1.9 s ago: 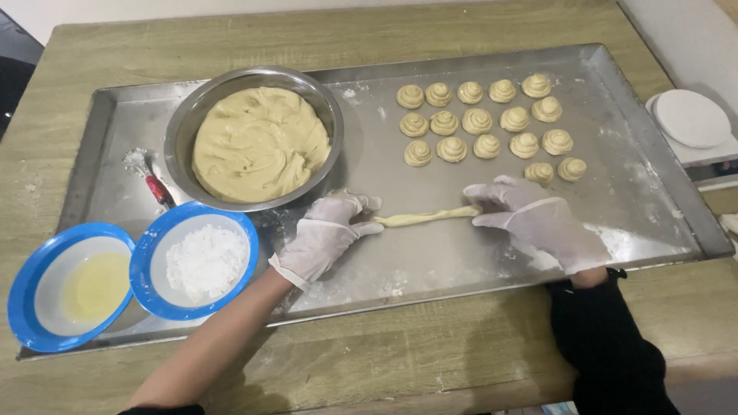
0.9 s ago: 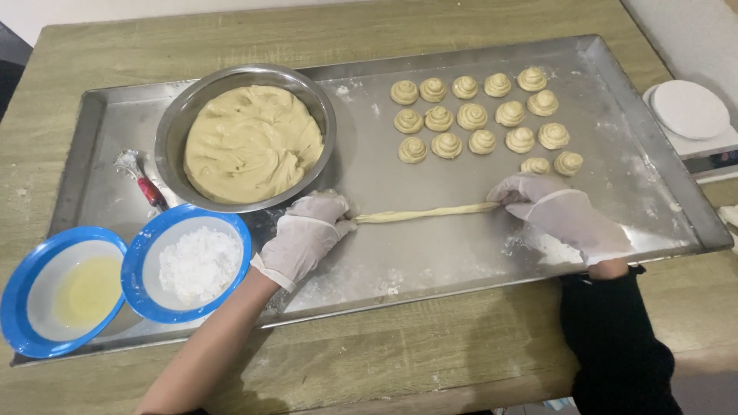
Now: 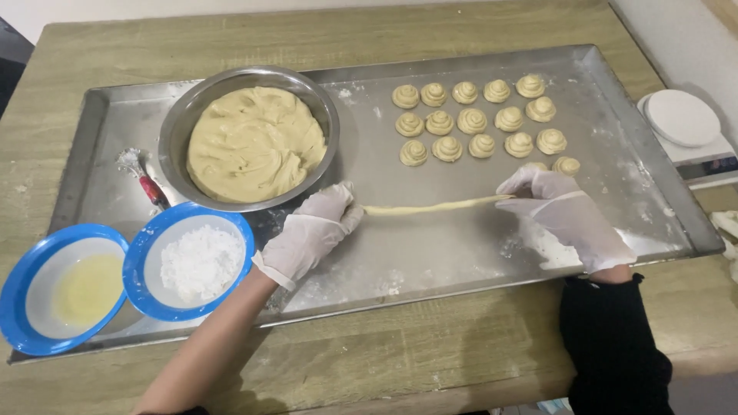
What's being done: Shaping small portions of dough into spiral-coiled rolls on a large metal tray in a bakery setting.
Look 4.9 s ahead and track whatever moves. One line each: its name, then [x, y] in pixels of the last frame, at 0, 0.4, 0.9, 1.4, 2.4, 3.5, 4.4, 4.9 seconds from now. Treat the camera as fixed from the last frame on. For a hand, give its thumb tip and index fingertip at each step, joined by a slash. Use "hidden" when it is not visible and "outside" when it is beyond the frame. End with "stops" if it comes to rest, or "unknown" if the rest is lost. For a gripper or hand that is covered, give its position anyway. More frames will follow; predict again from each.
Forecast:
strip of dough: [431, 209] [423, 217] [422, 216] [429, 204] [398, 219] [393, 219] [417, 218] [400, 215]
left hand: [356, 212]/[343, 214] [354, 233]/[346, 219] [394, 230]/[374, 205] [369, 210]/[344, 207] [382, 231]/[379, 214] [348, 226]/[345, 216] [356, 228]/[341, 220] [335, 232]/[328, 217]
right hand: [497, 205]/[499, 200] [505, 216]/[490, 199] [471, 224]/[474, 196] [505, 210]/[495, 199] [403, 229]/[410, 220] [401, 227]/[404, 221] [382, 263]/[381, 221] [420, 214]/[419, 175]

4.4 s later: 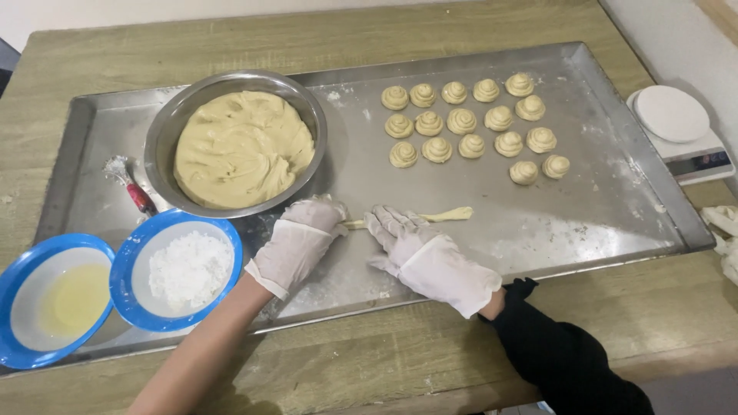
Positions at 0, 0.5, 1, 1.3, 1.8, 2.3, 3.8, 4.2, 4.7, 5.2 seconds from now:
strip of dough: [406, 219] [390, 216] [404, 214] [415, 201] [413, 218] [413, 216] [437, 213] [380, 211] [381, 219] [392, 216]
left hand: [346, 230]/[331, 223] [325, 235]/[318, 220] [350, 216]/[335, 210] [347, 215]/[335, 215] [343, 232]/[332, 231] [352, 242]/[345, 195] [381, 227]/[376, 198] [378, 250]/[372, 200] [352, 229]/[338, 218] [368, 234]/[361, 212]
right hand: [371, 265]/[369, 223] [406, 216]/[404, 176] [464, 209]/[462, 197] [491, 196]/[486, 193] [497, 217]/[483, 204] [501, 216]/[483, 188] [380, 253]/[379, 201] [392, 247]/[384, 205] [387, 229]/[394, 220] [404, 214]/[406, 211]

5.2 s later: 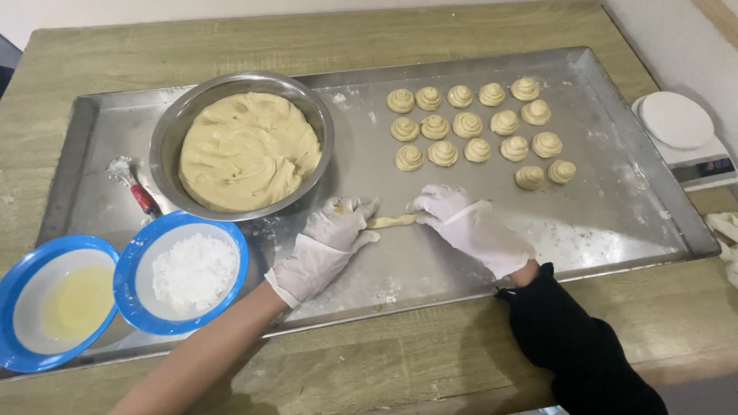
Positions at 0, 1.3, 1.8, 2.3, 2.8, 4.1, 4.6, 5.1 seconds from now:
strip of dough: [401, 220] [396, 224] [388, 224] [382, 225] [384, 224] [411, 222] [416, 222] [399, 223]
left hand: [376, 238]/[369, 216] [379, 240]/[367, 222] [362, 229]/[350, 226] [325, 227]/[316, 223] [327, 225]/[322, 220] [301, 231]/[306, 231] [384, 234]/[370, 216] [477, 209]/[462, 211]
right hand: [414, 218]/[415, 216] [402, 237]/[408, 223] [400, 232]/[411, 224] [400, 231]/[411, 224] [400, 231]/[409, 225] [509, 202]/[498, 193] [504, 210]/[489, 198] [495, 211]/[496, 201]

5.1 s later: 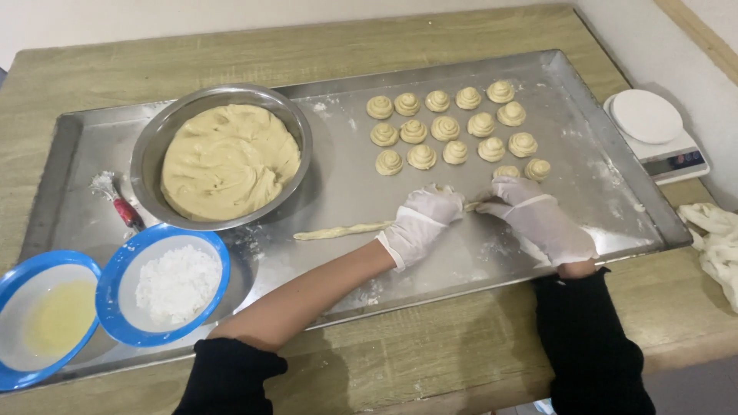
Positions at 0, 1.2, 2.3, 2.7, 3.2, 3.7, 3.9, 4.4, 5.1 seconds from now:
strip of dough: [381, 226] [412, 220] [387, 223] [388, 224] [384, 224] [385, 224] [383, 224] [383, 225] [375, 226]
left hand: [457, 209]/[443, 212] [404, 211]/[409, 202] [318, 244]/[317, 226] [322, 245]/[317, 235] [325, 246]/[318, 239] [326, 245]/[320, 240] [328, 246]/[320, 237] [332, 245]/[324, 232] [331, 245]/[326, 232]
right hand: [472, 210]/[473, 200] [497, 200]/[489, 187] [482, 214]/[472, 214] [459, 215]/[456, 204] [456, 223]/[442, 207] [445, 231]/[436, 208] [442, 228]/[436, 209] [442, 228]/[435, 209] [432, 226]/[424, 213]

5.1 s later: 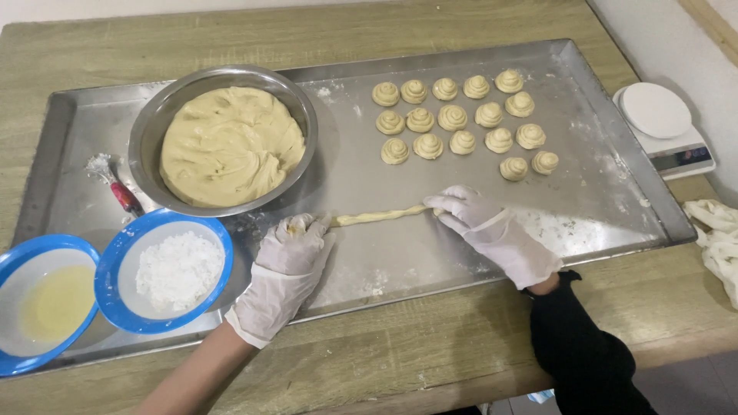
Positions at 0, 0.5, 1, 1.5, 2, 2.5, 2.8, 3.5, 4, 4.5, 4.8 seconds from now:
strip of dough: [381, 216] [384, 216] [420, 209] [418, 213] [403, 211] [392, 215] [386, 216] [382, 216] [390, 218] [385, 229] [388, 238]
left hand: [335, 234]/[330, 221] [344, 234]/[339, 226] [418, 216]/[403, 211] [407, 226]/[394, 216] [390, 223]/[379, 211] [364, 229]/[359, 206] [352, 230]/[349, 203] [336, 228]/[333, 216] [363, 252]/[358, 247] [406, 223]/[396, 207] [417, 230]/[403, 219]
right hand: [439, 217]/[430, 204] [426, 226]/[429, 206] [421, 213]/[423, 202] [432, 226]/[429, 209] [419, 222]/[419, 212] [402, 234]/[401, 204] [402, 232]/[404, 211] [394, 233]/[394, 214] [411, 242]/[421, 231] [381, 277]/[393, 256] [401, 271]/[400, 263]

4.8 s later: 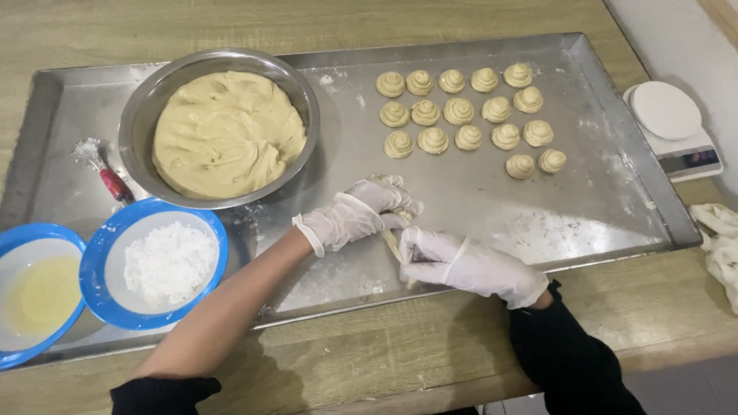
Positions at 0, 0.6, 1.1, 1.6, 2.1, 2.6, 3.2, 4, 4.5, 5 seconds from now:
strip of dough: [392, 236] [413, 230] [411, 217] [407, 214] [403, 213] [401, 212] [402, 209] [409, 216] stops
left hand: [422, 229]/[407, 217] [413, 213]/[421, 211] [411, 194]/[418, 188] [411, 203]/[414, 189] [403, 189]/[392, 183] [404, 202]/[390, 192] [404, 231]/[409, 194] [407, 230]/[408, 211] [409, 233]/[414, 214] [402, 205]/[404, 180]
right hand: [405, 273]/[404, 263] [468, 242]/[459, 240] [457, 181]/[467, 170] [447, 182]/[434, 170] [423, 207]/[415, 193] [398, 189]/[410, 179] [406, 184]/[406, 179] [440, 206]/[434, 178] [445, 202]/[438, 188] [404, 182]/[398, 147]

